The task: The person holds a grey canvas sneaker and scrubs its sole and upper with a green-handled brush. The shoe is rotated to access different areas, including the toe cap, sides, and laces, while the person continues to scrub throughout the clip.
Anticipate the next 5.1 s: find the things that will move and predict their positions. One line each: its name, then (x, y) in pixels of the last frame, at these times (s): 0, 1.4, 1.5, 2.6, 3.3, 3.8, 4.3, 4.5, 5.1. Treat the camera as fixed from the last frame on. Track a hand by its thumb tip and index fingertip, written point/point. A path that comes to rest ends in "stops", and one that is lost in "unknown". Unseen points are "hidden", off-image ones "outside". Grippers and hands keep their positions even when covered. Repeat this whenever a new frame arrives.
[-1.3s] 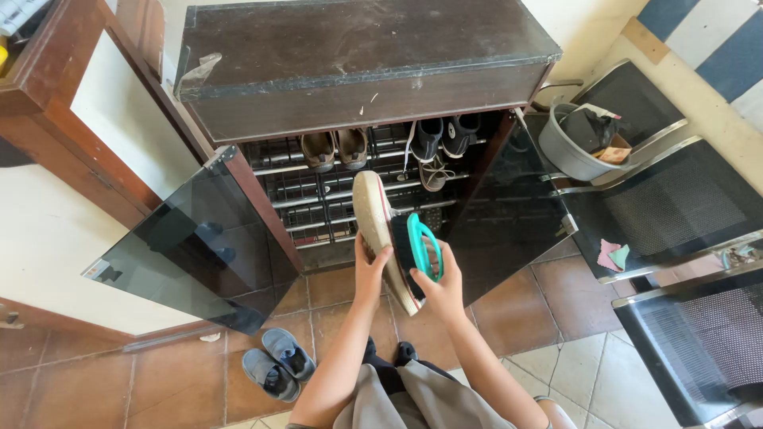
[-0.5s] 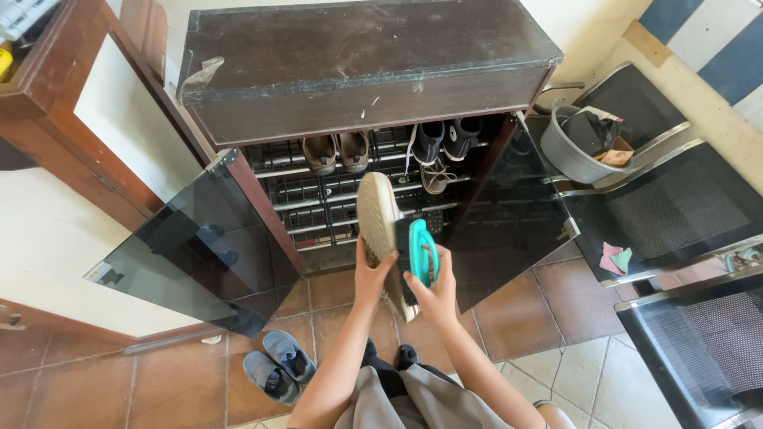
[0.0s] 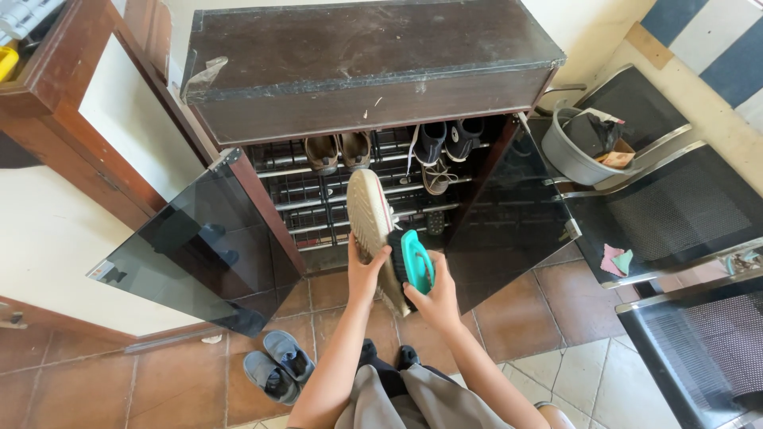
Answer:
grey canvas sneaker: (377, 240) (371, 234) (370, 233) (371, 237) (364, 232) stops
green-handled scrub brush: (411, 265) (407, 266) (406, 268) (400, 253) (396, 257) (397, 250) (399, 260) stops
left hand: (392, 242)/(352, 230) (387, 249)/(353, 234) (385, 251)/(354, 236) (384, 260)/(355, 241) (378, 251)/(347, 237) (375, 253)/(350, 239) (365, 256)/(345, 238) (374, 258)/(356, 242) (364, 257)/(354, 237)
right hand: (406, 286)/(422, 256) (402, 285)/(418, 254) (401, 285)/(417, 254) (395, 274)/(412, 247) (392, 278)/(403, 249) (392, 269)/(404, 237) (396, 276)/(405, 245) stops

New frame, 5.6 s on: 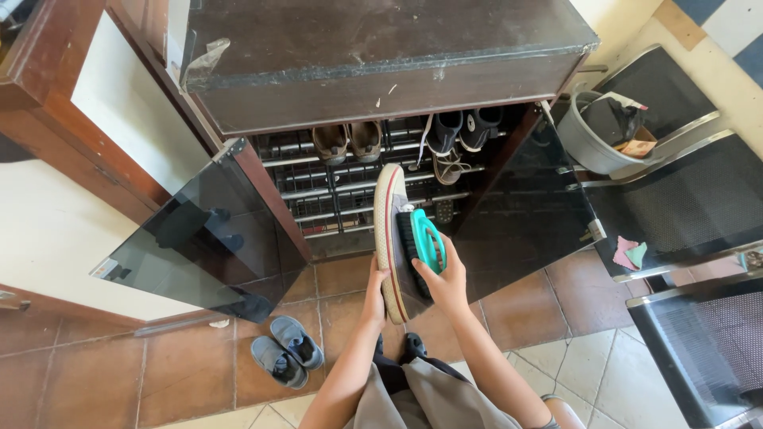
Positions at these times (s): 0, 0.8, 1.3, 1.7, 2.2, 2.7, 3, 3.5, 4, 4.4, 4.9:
grey canvas sneaker: (396, 242) (387, 224) (381, 222) (388, 220) (406, 223) (391, 205) (386, 200) (382, 204) (370, 215) (375, 211) (382, 208)
green-handled scrub brush: (421, 247) (406, 216) (397, 222) (407, 224) (427, 216) (425, 233) (424, 235) (418, 233) (437, 226) (452, 221) (448, 223)
left hand: (392, 267)/(385, 245) (394, 233)/(374, 229) (386, 236)/(372, 231) (392, 233)/(383, 231) (418, 245)/(407, 235) (403, 226)/(385, 217) (399, 202)/(378, 210) (395, 216)/(388, 220) (396, 214)/(399, 220) (392, 216)/(395, 219) (391, 221)/(392, 216)
right hand: (414, 262)/(430, 230) (398, 230)/(414, 201) (391, 236)/(403, 208) (401, 237)/(412, 208) (416, 228)/(433, 198) (422, 251)/(434, 220) (420, 253)/(434, 222) (413, 254)/(422, 221) (427, 245)/(448, 217) (443, 233)/(460, 212) (442, 229)/(457, 210)

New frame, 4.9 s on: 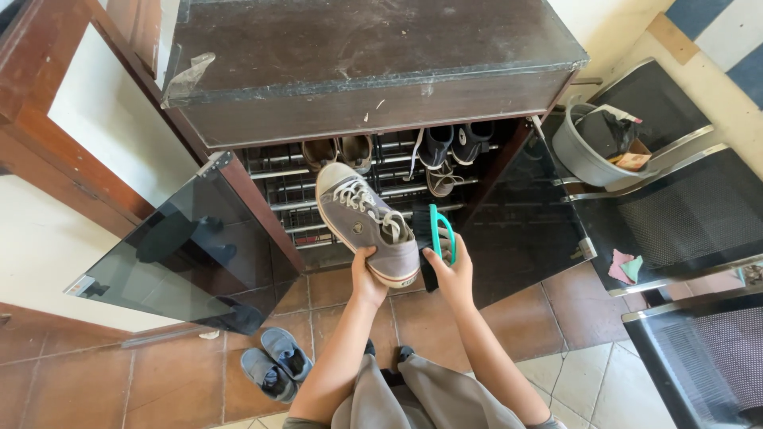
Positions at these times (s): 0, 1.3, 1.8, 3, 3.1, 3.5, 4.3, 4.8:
grey canvas sneaker: (367, 225) (390, 221) (377, 223) (376, 243) stops
green-handled scrub brush: (433, 242) (435, 238) (423, 255) (419, 251) (427, 242) (419, 252) (417, 244) (417, 251)
left hand: (375, 239)/(377, 233) (389, 243)/(374, 225) (367, 242)/(361, 228) (370, 241)/(368, 233) (376, 243)/(369, 236) (366, 247)/(367, 241) (377, 246)/(365, 237) (372, 240)/(361, 235)
right hand: (427, 249)/(442, 229) (430, 242)/(442, 227) (415, 265)/(429, 242) (412, 256)/(425, 238) (418, 245)/(433, 230) (413, 255)/(424, 246) (410, 248)/(425, 225) (405, 258)/(422, 233)

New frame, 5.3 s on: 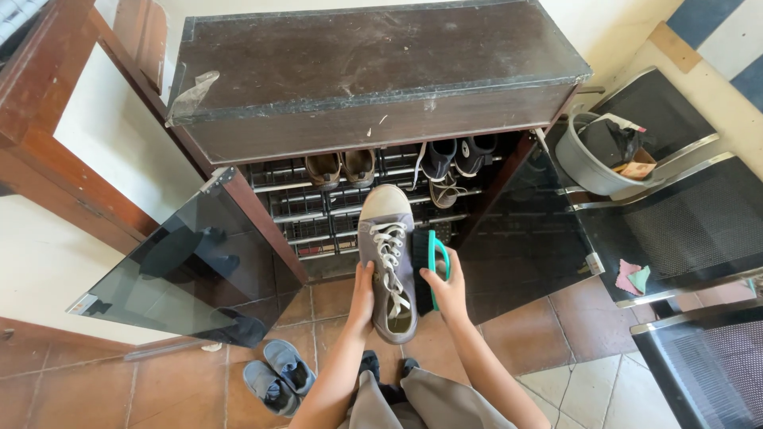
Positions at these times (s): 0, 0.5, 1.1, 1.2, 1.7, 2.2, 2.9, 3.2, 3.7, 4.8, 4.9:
grey canvas sneaker: (389, 261) (400, 272) (376, 260) (379, 263) (392, 269) stops
green-handled scrub brush: (430, 267) (448, 256) (419, 276) (422, 272) (438, 255) (441, 248) (439, 254) (434, 256) (429, 266) stops
left hand: (369, 265)/(373, 258) (379, 275)/(378, 264) (363, 258)/(359, 250) (366, 258)/(362, 252) (381, 261)/(373, 255) (381, 265)/(373, 257) (379, 271)/(378, 257) (378, 268)/(377, 257) (372, 266)/(372, 254) (365, 253)/(384, 254) (377, 259)/(389, 261)
right hand: (423, 269)/(436, 249) (448, 239)/(461, 224) (409, 275)/(423, 249) (414, 267)/(429, 244) (428, 249)/(444, 230) (433, 243)/(448, 226) (431, 247)/(447, 227) (425, 251)/(441, 231) (420, 264)/(435, 241) (415, 275)/(430, 255) (418, 269)/(433, 252)

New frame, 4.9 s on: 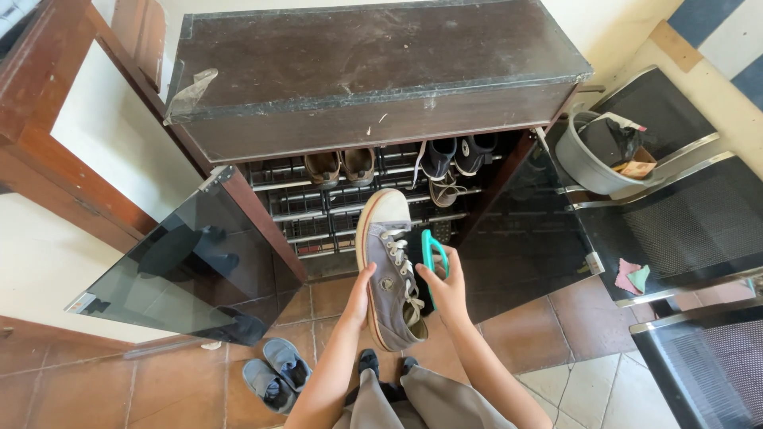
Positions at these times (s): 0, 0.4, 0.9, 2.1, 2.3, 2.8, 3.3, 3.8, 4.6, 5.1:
grey canvas sneaker: (389, 267) (402, 275) (397, 271) (395, 267) (386, 260) (387, 261) (391, 265) (381, 258) (387, 264) (381, 259)
green-handled scrub brush: (427, 266) (443, 234) (432, 247) (414, 250) (402, 266) (405, 256) (411, 252) (412, 263) (419, 249) (412, 258)
left hand: (376, 257)/(388, 259) (399, 277)/(393, 259) (395, 272)/(379, 251) (393, 257)/(377, 236) (384, 250)/(367, 233) (375, 252)/(366, 236) (385, 261)/(370, 242) (398, 267)/(355, 248) (405, 278)/(361, 251) (394, 271)/(352, 248)
right hand: (418, 267)/(433, 250) (434, 231)/(451, 216) (422, 248)/(436, 230) (403, 256)/(421, 237) (391, 272)/(409, 253) (395, 260)/(412, 239) (397, 258)/(417, 233) (400, 269)/(422, 242) (405, 263)/(426, 227) (399, 271)/(420, 238)

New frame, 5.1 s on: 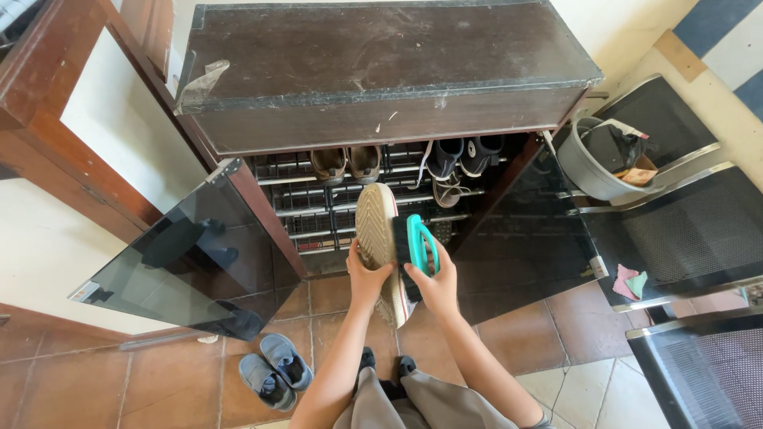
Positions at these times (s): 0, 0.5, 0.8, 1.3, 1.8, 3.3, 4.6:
grey canvas sneaker: (384, 253) (391, 249) (375, 247) (387, 245) (389, 245) (389, 241) (366, 225)
green-handled scrub brush: (416, 253) (423, 237) (406, 262) (413, 243) (412, 254) (416, 242) (410, 259)
left hand: (397, 265)/(356, 241) (407, 259)/(368, 239) (383, 240)/(352, 237) (400, 253)/(369, 238) (389, 249)/(374, 238) (406, 252)/(369, 239) (384, 244)/(349, 236)
right hand: (403, 265)/(425, 232) (410, 250)/(430, 215) (397, 275)/(417, 240) (402, 254)/(420, 223) (405, 265)/(420, 234) (404, 257)/(425, 224) (399, 272)/(417, 241)

